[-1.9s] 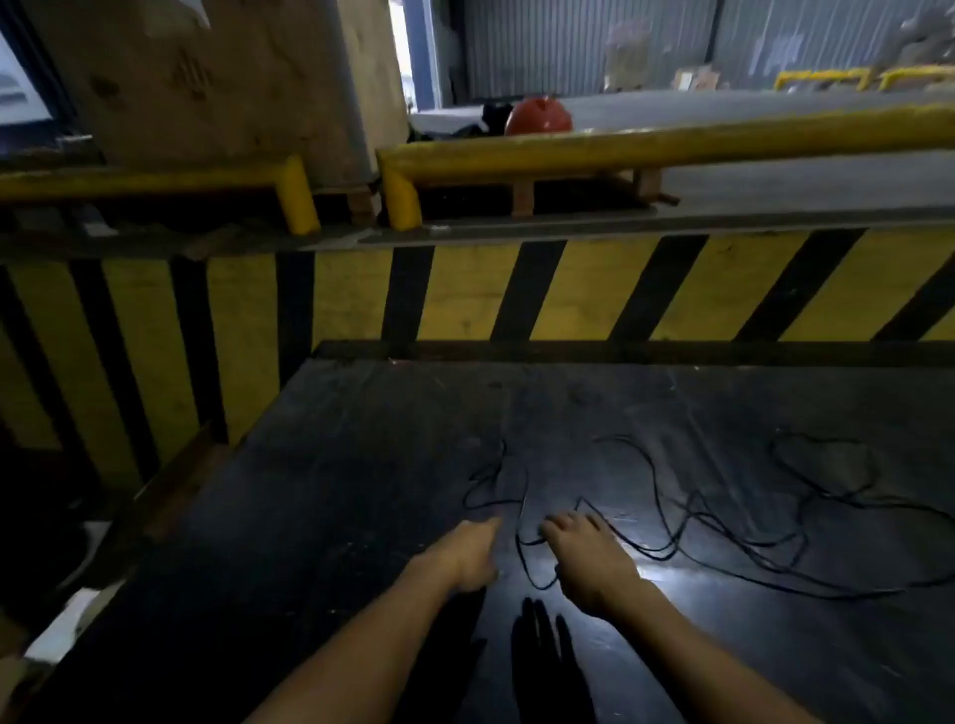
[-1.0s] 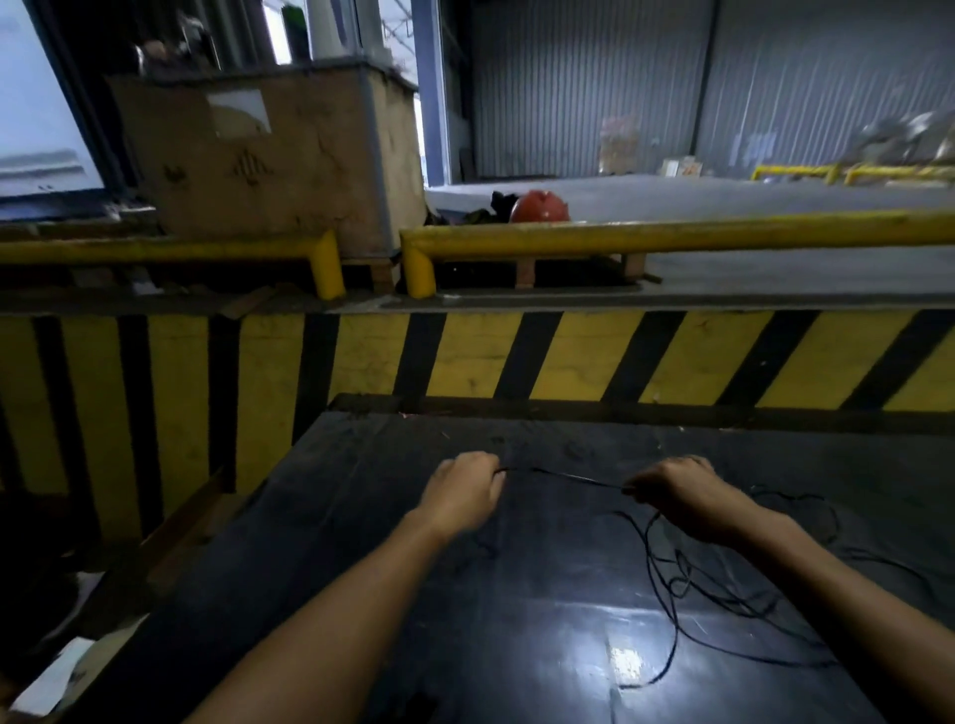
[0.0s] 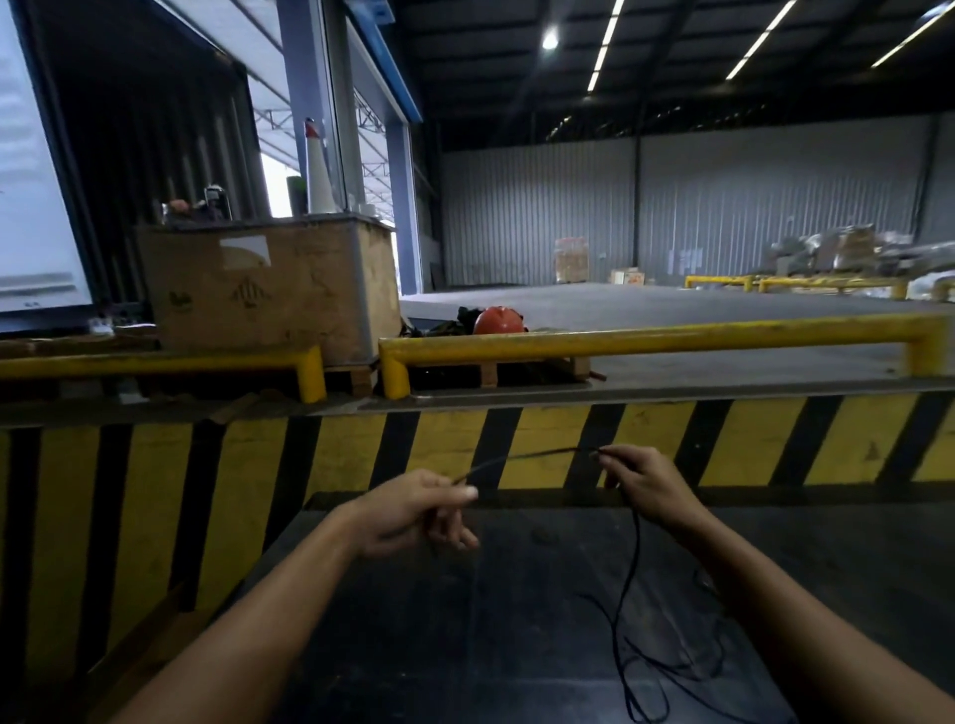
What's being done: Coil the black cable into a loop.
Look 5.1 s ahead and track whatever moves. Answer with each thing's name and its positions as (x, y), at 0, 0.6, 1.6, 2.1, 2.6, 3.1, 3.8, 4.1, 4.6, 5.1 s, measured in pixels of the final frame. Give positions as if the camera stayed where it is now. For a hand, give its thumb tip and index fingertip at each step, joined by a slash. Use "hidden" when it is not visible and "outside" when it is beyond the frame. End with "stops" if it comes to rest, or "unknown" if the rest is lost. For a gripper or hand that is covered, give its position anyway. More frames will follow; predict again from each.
black cable: (630, 582) (664, 640) (725, 608) (549, 520) (564, 487) (548, 448) (517, 448) (537, 461) (534, 474) (539, 414)
left hand: (478, 494)/(461, 523) (502, 423)/(520, 415) (552, 493)/(569, 511) (558, 407)/(584, 395) (576, 432)/(619, 432) (545, 433)/(563, 449) (521, 410)/(536, 417) (553, 410)/(597, 419) (549, 451)/(556, 470) (517, 371)/(551, 355)
right hand: (600, 455)/(585, 456) (558, 551)/(564, 569) (638, 444)/(635, 445) (558, 560)/(565, 579) (607, 464)/(598, 474) (598, 412)/(602, 415) (573, 452)/(580, 466) (607, 395)/(603, 402) (587, 465)/(594, 476) (557, 491)/(555, 521)

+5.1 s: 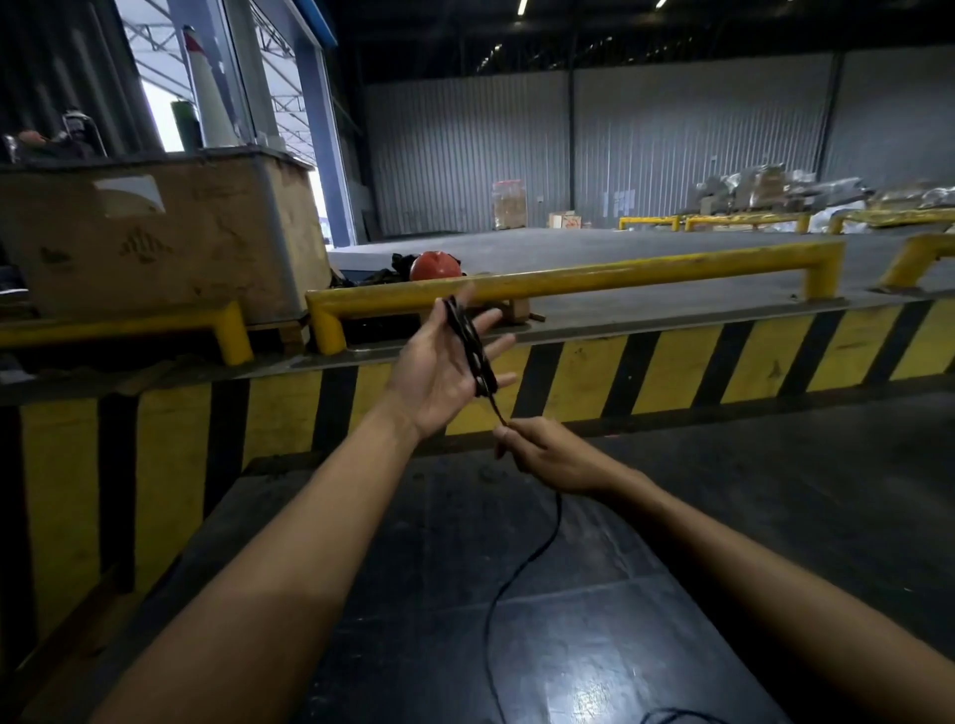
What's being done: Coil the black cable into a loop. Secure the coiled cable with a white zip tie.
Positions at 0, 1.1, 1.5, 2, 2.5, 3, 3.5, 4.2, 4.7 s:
black cable: (472, 351) (478, 380) (430, 400) (475, 372) (459, 426) (485, 413) (480, 378) (502, 590) outside
left hand: (444, 305)/(479, 286) (464, 336)/(499, 327) (436, 363)/(451, 381) (461, 322)/(503, 317) (474, 383)/(488, 409) (476, 359)/(519, 365) (460, 323)/(505, 322) (525, 491)/(524, 567) (562, 635)/(528, 680)
right hand: (493, 425)/(493, 455) (510, 429)/(504, 457) (528, 421)/(533, 436) (494, 421)/(490, 446) (528, 405)/(529, 414) (505, 473)/(501, 501) (441, 505)/(442, 515) (532, 530)/(530, 549) (585, 668)/(585, 683)

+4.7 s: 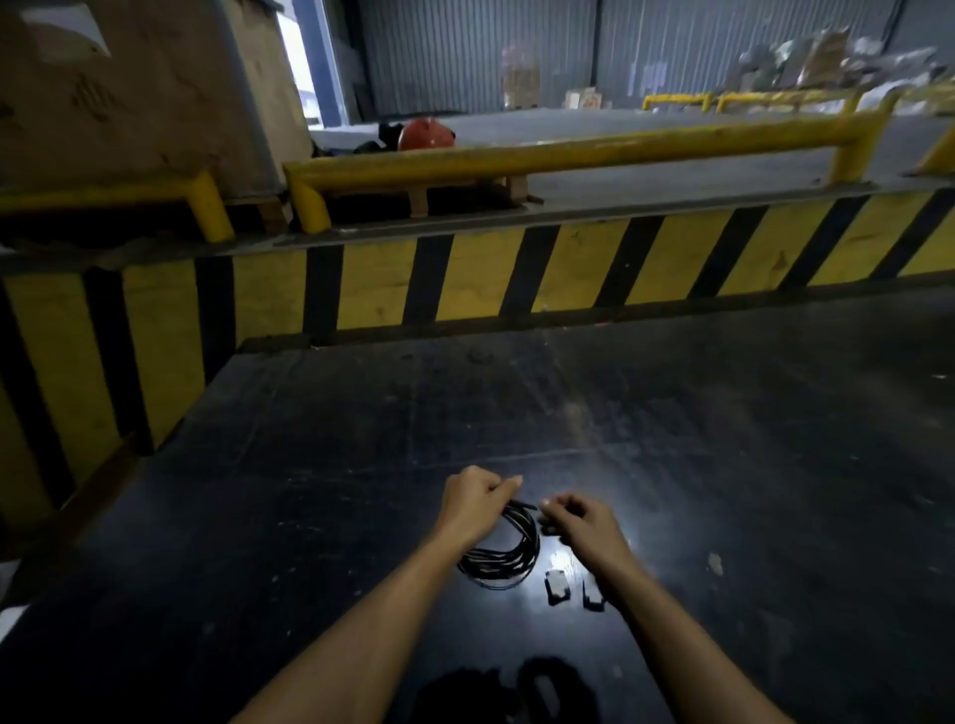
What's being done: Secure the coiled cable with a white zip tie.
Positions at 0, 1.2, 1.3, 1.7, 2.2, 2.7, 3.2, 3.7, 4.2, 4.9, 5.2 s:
black cable: (501, 545) (486, 397) (489, 387) (505, 369) (506, 369) (528, 350) (520, 333) (535, 344) (539, 387) (535, 423) (539, 442)
small white and black cable tie: (557, 587) (534, 321) (541, 308) (560, 295) (575, 260) (554, 273) (532, 265) (556, 274) (543, 333) (547, 380) (552, 400)
left hand: (521, 476)/(485, 506) (527, 331)/(527, 347) (529, 318)/(533, 333) (550, 291)/(550, 312) (541, 288)/(541, 280) (547, 248)/(555, 287) (531, 242)/(541, 273) (546, 258)/(562, 282) (544, 294)/(539, 336) (541, 338)/(535, 371) (552, 353)/(544, 400)
right hand: (539, 502)/(538, 513) (532, 321)/(534, 308) (539, 305)/(543, 293) (562, 288)/(553, 290) (592, 252)/(584, 252) (564, 258)/(550, 259) (544, 306)/(544, 263) (563, 282)/(556, 279) (556, 343)/(550, 310) (557, 366)/(563, 330) (547, 394)/(541, 403)

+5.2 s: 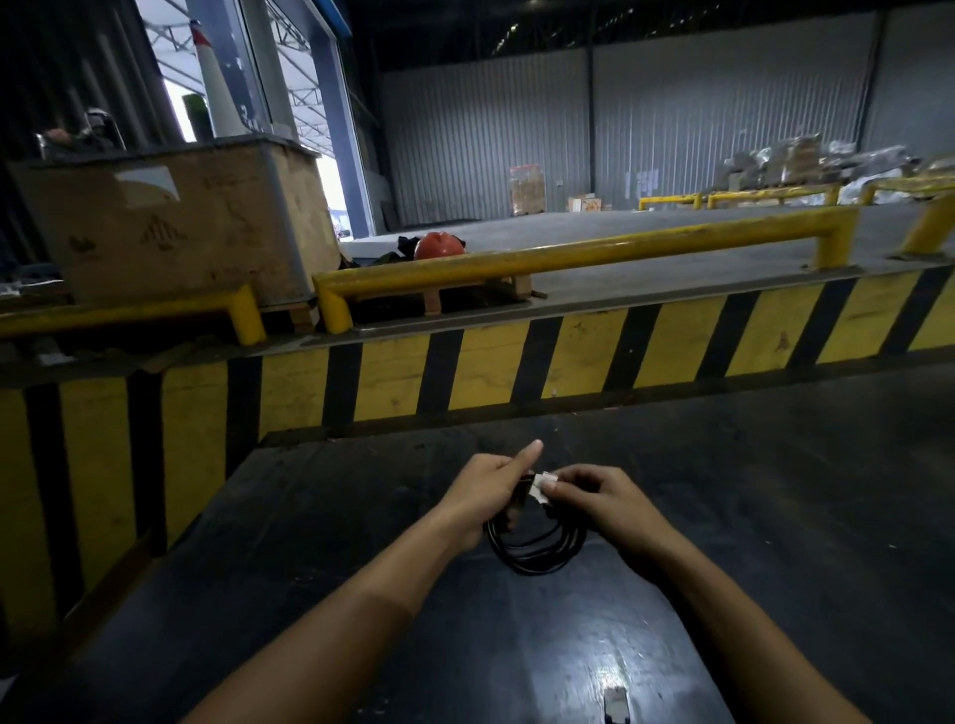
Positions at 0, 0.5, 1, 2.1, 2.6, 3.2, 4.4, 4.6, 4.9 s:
black cable: (534, 530) (535, 626) (486, 652) (541, 539) (528, 520) (559, 468) (558, 482) (557, 489) (562, 491)
small white and black cable tie: (543, 487) (555, 593) (507, 631) hidden (568, 521) (597, 485) (597, 510) (596, 517) (598, 523)
small white and black cable tie: (616, 705) (616, 705) (619, 712) (552, 515) (608, 420) (611, 418) (561, 452) (564, 451) (564, 443)
left hand: (542, 441)/(539, 487) (531, 627)/(522, 608) (495, 640)/(482, 591) (548, 489)/(552, 502) (535, 441)/(548, 459) (542, 453)/(548, 440) (541, 434)/(553, 434) (543, 441)/(552, 438) (552, 442)/(562, 431)
right hand: (538, 481)/(534, 490) (573, 591)/(574, 610) (619, 714)/(617, 686) (555, 503)/(556, 512) (585, 446)/(594, 416) (581, 441)/(582, 421) (563, 464)/(552, 446) (563, 464)/(559, 452) (565, 461)/(557, 443)

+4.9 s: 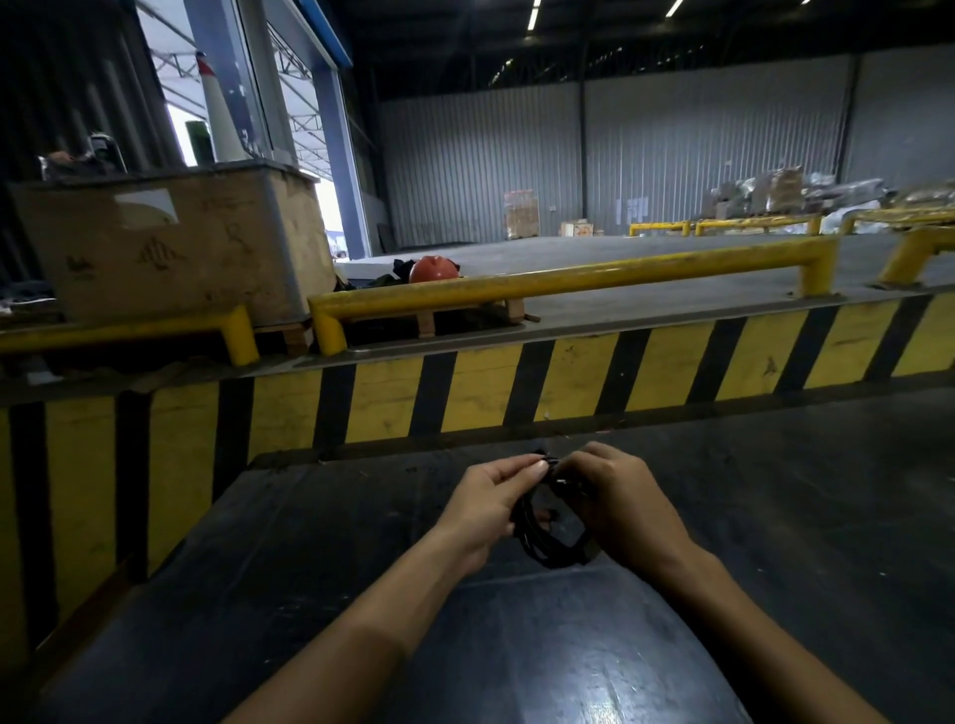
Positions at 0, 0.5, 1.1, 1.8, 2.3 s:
black cable: (552, 518) (543, 551) (532, 571) (528, 675) (526, 688)
small white and black cable tie: (588, 551) (559, 577) (528, 607) (515, 694) (510, 696)
small white and black cable tie: (554, 470) (566, 503) (565, 524) (567, 662) (562, 674)
left hand: (542, 468)/(552, 457) (547, 512)/(534, 437) (531, 545)/(523, 508) (523, 686)/(512, 657) (516, 694)/(502, 666)
right hand: (555, 488)/(548, 469) (565, 497)/(569, 499) (561, 516)/(564, 520) (559, 671)/(569, 648) (548, 704)/(564, 654)

